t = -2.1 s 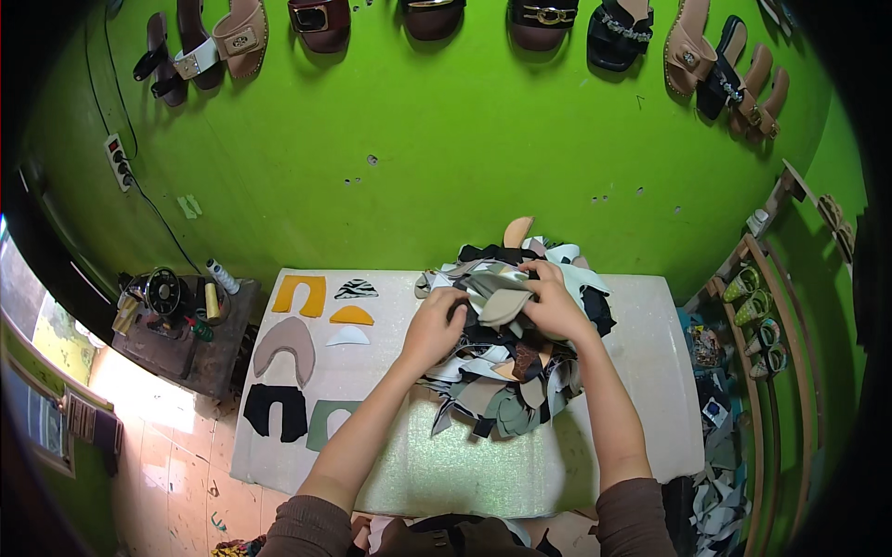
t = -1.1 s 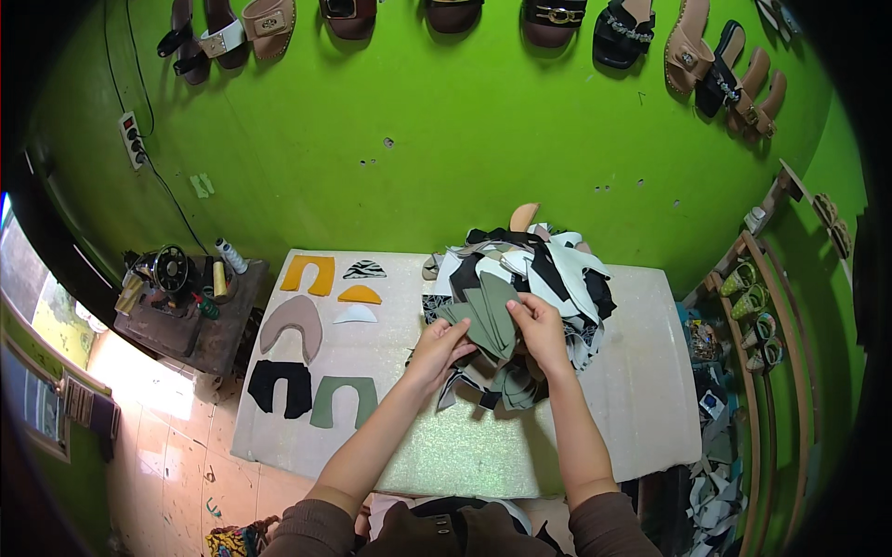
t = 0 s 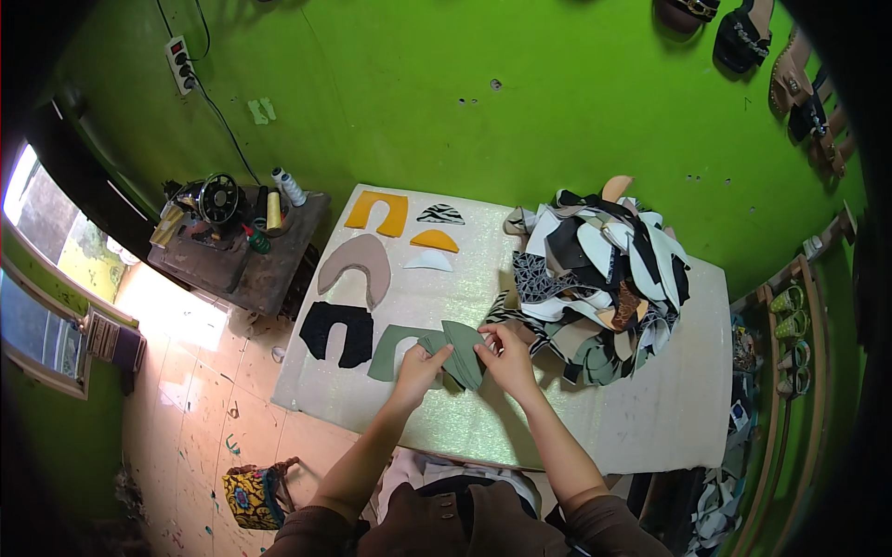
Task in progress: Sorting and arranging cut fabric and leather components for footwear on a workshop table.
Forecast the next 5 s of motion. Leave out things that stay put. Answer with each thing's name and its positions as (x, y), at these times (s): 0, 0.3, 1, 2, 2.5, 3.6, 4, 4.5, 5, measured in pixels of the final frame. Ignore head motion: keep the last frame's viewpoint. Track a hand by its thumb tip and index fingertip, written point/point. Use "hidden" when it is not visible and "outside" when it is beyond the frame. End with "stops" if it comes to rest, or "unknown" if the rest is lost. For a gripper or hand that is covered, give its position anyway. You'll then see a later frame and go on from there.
stack of green half-moon pieces: (457, 354) (441, 350) (415, 343) (407, 327) (411, 329) (407, 314) (399, 321) (422, 294) (426, 282)
left hand: (449, 346)/(453, 347) (435, 344)/(439, 345) (394, 320)/(414, 331) (394, 313)/(418, 321) (390, 308)/(414, 321) (379, 297)/(416, 304) (383, 297)/(415, 303) (413, 294)/(418, 288) (424, 313)/(430, 278)
right hand: (479, 347)/(483, 332) (460, 342)/(466, 331) (428, 336)/(428, 331) (429, 330)/(434, 320) (429, 325)/(433, 315) (431, 306)/(431, 300) (411, 320)/(415, 310) (433, 306)/(436, 297) (435, 308)/(443, 277)

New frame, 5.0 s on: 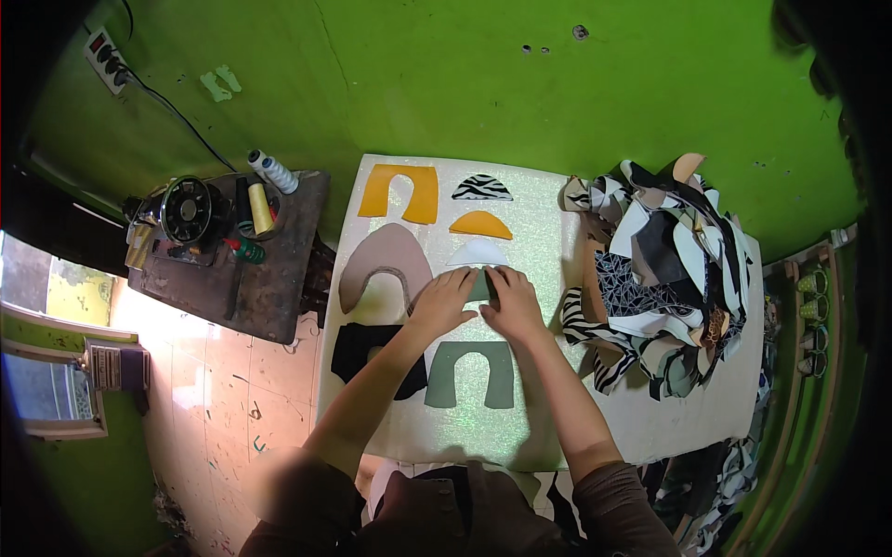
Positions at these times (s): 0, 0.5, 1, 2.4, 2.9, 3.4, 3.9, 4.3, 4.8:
black web-patterned half-moon piece: hidden hidden hidden hidden hidden (721, 278) (700, 282) (659, 294) (528, 286)
left hand: (472, 313)/(475, 271) (471, 307)/(475, 270) (471, 320)/(471, 284) (650, 332)/(649, 323) (676, 299)/(677, 290) (701, 282)/(703, 259) (671, 272)/(663, 259) (613, 283)/(603, 269) (482, 289)/(472, 275)
right hand: (486, 306)/(491, 268) (488, 307)/(489, 273) (483, 314)/(489, 276) (656, 353)/(666, 323) (695, 315)/(704, 295) (719, 280)/(717, 266) (707, 289)/(707, 265) (674, 313)/(688, 281) (565, 319)/(563, 292)

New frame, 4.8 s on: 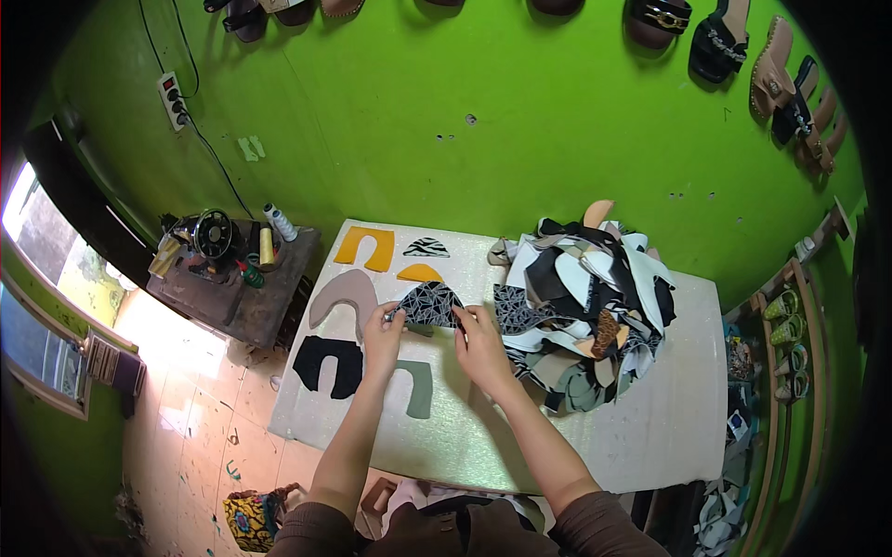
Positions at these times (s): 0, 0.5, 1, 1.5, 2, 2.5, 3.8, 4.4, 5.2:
black web-patterned half-moon piece: (429, 305) (423, 362) (422, 396) (443, 384) (472, 401) (471, 401) (461, 408) stops
left hand: (403, 311)/(399, 303) (403, 366)/(402, 360) (399, 402)/(398, 391) (418, 396)/(420, 378) (443, 416)/(448, 401) (436, 419)/(439, 404) (536, 371)/(518, 335) (536, 363)/(516, 325) (600, 219)/(578, 212)
right hand: (459, 333)/(456, 310) (443, 384)/(440, 369) (449, 410)/(443, 397) (465, 403)/(463, 387) (494, 418)/(493, 402) (466, 427)/(465, 407) (543, 380)/(537, 364) (554, 397)/(552, 372) (588, 221)/(595, 222)

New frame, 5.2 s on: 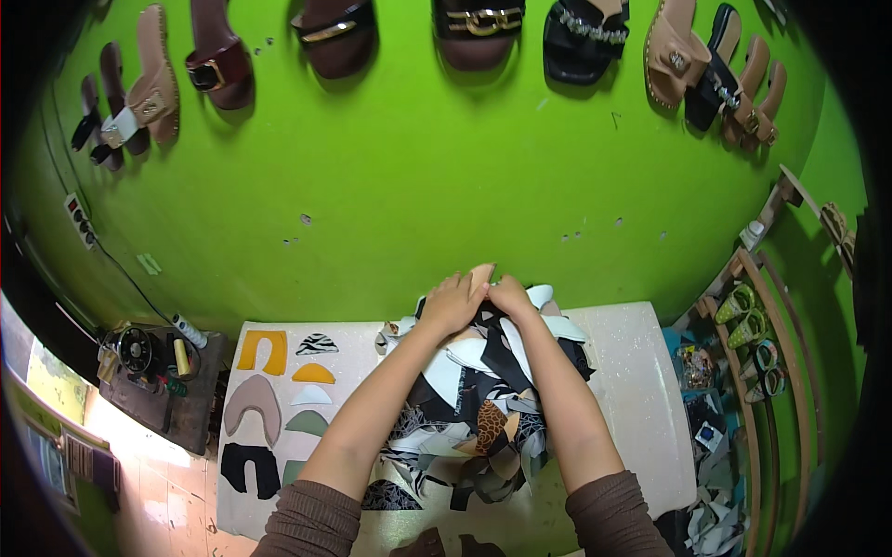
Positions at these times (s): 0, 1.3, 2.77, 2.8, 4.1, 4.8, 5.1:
orange half-moon piece with tan back: (482, 274) (338, 322) (324, 369) (324, 368) (315, 369) stops
black web-patterned half-moon piece: hidden hidden hidden hidden hidden (476, 328) (452, 353)
left hand: (485, 285)/(465, 277) (326, 329)/(327, 325) (316, 381)/(320, 363) (315, 381)/(319, 363) (411, 376)/(420, 357) (437, 356)/(432, 331) (413, 376)/(411, 361)
right hand: (480, 283)/(493, 279) (358, 321)/(355, 306) (334, 378)/(329, 365) (333, 378)/(329, 365) (454, 381)/(456, 367) (513, 341)/(507, 333) (495, 376)/(499, 360)

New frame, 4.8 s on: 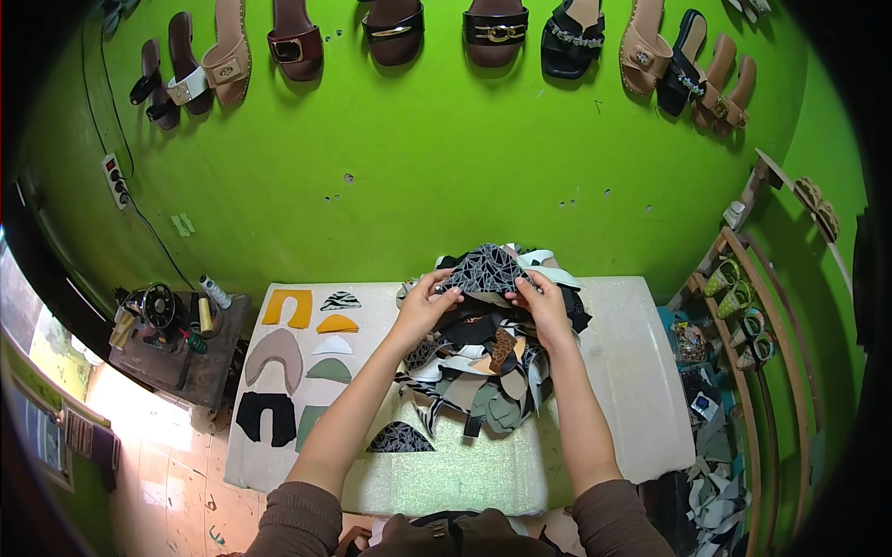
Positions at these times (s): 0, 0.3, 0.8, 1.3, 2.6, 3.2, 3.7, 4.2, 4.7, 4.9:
black web-patterned half-moon piece: (485, 270) (465, 291) (391, 425) (392, 438) (393, 436) (397, 446) stops
bunch of green U-shaped pieces: (496, 409) (496, 409) (496, 409) (496, 409) (496, 409) (496, 409) (514, 402) (515, 405) (552, 359) (576, 330)
left hand: (453, 289)/(448, 273) (432, 307)/(430, 297) (377, 439)/(367, 413) (380, 456)/(372, 436) (391, 449)/(389, 425) (457, 441)/(464, 427) (499, 421)/(501, 399) (508, 418)/(505, 396) (513, 369)/(505, 345) (508, 358)/(501, 336)
right hand: (517, 277)/(511, 274) (502, 305)/(505, 293) (431, 444)/(420, 429) (422, 452)/(415, 439) (416, 450)/(417, 434) (485, 423)/(502, 409) (507, 404)/(534, 393) (518, 392)/(521, 389) (557, 336)/(551, 331) (587, 306)/(573, 294)

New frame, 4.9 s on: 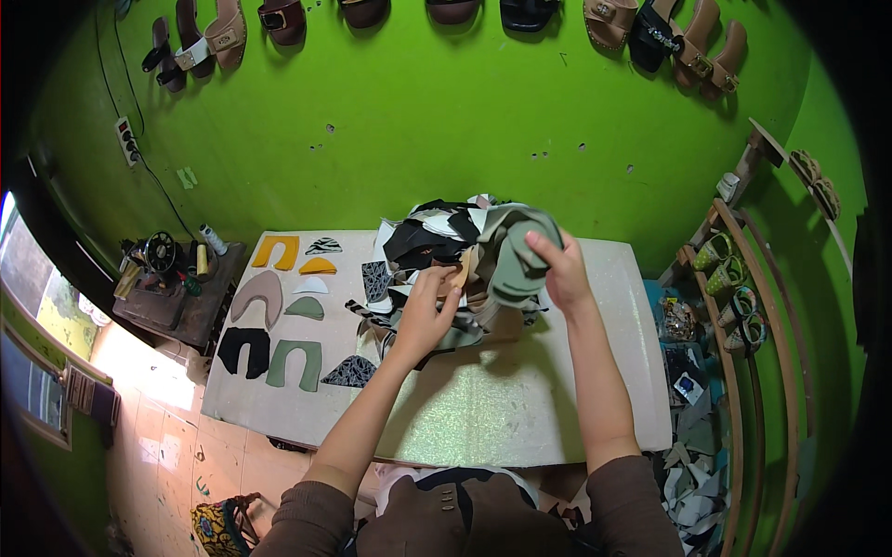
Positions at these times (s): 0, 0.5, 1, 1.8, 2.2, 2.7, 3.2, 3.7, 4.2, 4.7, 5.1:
bunch of green U-shaped pieces: (517, 260) (477, 249) (428, 160) (456, 266) (474, 263) (467, 269) (467, 265) (460, 272) (470, 244) (462, 262) (432, 284)
left hand: (457, 292)/(452, 270) (451, 298)/(448, 279) (379, 206)/(381, 196) (438, 263)/(433, 250) (472, 296)/(449, 231) (449, 281)/(451, 274) (446, 279)/(435, 289) (444, 280)/(440, 267) (447, 227)/(439, 219) (424, 258)/(452, 254) (405, 267)/(416, 269)
right hand: (529, 236)/(517, 227) (520, 233)/(497, 218) (477, 162)/(464, 146) (491, 285)/(473, 262) (474, 253)/(464, 228) (486, 260)/(492, 277) (488, 249)/(496, 255) (479, 268)/(464, 251) (490, 223)/(487, 212) (490, 232)/(480, 222) (460, 279)/(442, 260)

